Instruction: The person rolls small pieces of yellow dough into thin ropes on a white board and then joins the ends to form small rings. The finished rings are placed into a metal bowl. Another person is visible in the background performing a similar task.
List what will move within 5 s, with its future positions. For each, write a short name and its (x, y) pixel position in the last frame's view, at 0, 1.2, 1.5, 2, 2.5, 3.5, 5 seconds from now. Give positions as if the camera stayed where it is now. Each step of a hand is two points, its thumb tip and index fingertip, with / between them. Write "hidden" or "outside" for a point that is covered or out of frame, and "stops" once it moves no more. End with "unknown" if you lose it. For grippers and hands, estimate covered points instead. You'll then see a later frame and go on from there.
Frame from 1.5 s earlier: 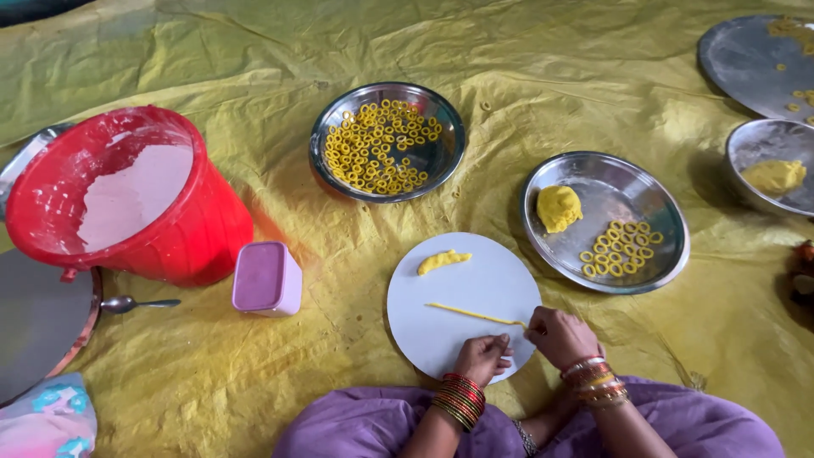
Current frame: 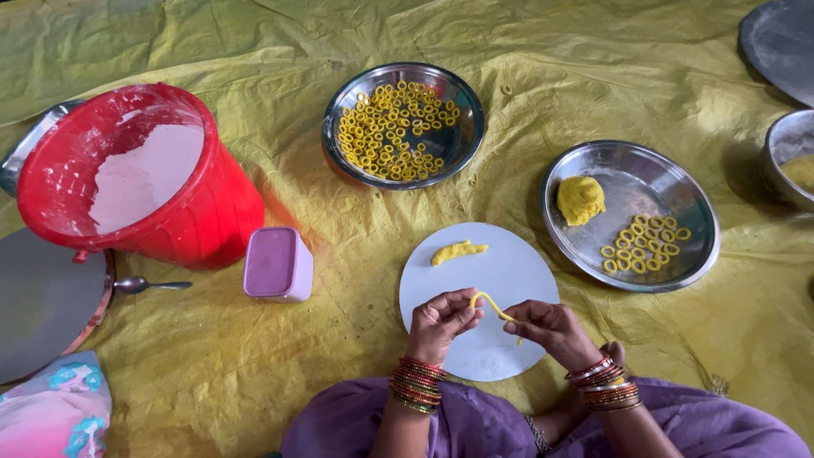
thin yellow dough rope: (492, 305) (514, 316) (508, 317) (497, 319) (497, 319) (506, 315) (500, 305)
small yellow dough ring: hidden (474, 298) (471, 294) (486, 309) (515, 297) hidden hidden
left hand: (473, 308)/(476, 293) (479, 304)/(471, 282) (471, 301)/(465, 283) (479, 311)/(476, 288) (483, 307)/(478, 291) (486, 330)/(482, 327) (484, 307)/(483, 283)
right hand: (511, 329)/(505, 321) (517, 314)/(505, 309) (494, 329)/(493, 320) (506, 308)/(490, 305) (534, 296)/(524, 292) (517, 329)/(527, 314) (512, 304)/(498, 308)

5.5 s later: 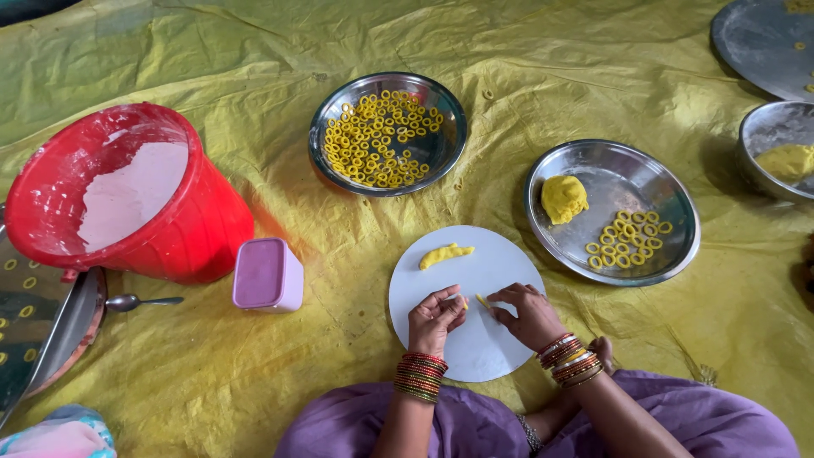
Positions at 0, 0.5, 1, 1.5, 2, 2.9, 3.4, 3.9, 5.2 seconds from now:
small yellow dough ring: (463, 305) (478, 306) (484, 309) (560, 253) (639, 195) stops
left hand: (460, 299)/(459, 287) (472, 308)/(467, 288) (472, 308)/(473, 288) (465, 304)/(470, 296) (464, 308)/(467, 295) (485, 325)/(485, 306) (479, 306)/(473, 283) (481, 310)/(484, 285) (475, 307)/(474, 287)
right hand: (492, 312)/(490, 298) (496, 297)/(487, 294) (495, 299)/(487, 306) (591, 249)/(590, 240) (504, 316)/(509, 313) (508, 294)/(501, 290) (496, 309)/(489, 310) (502, 306)/(492, 312) (492, 308)/(486, 308)

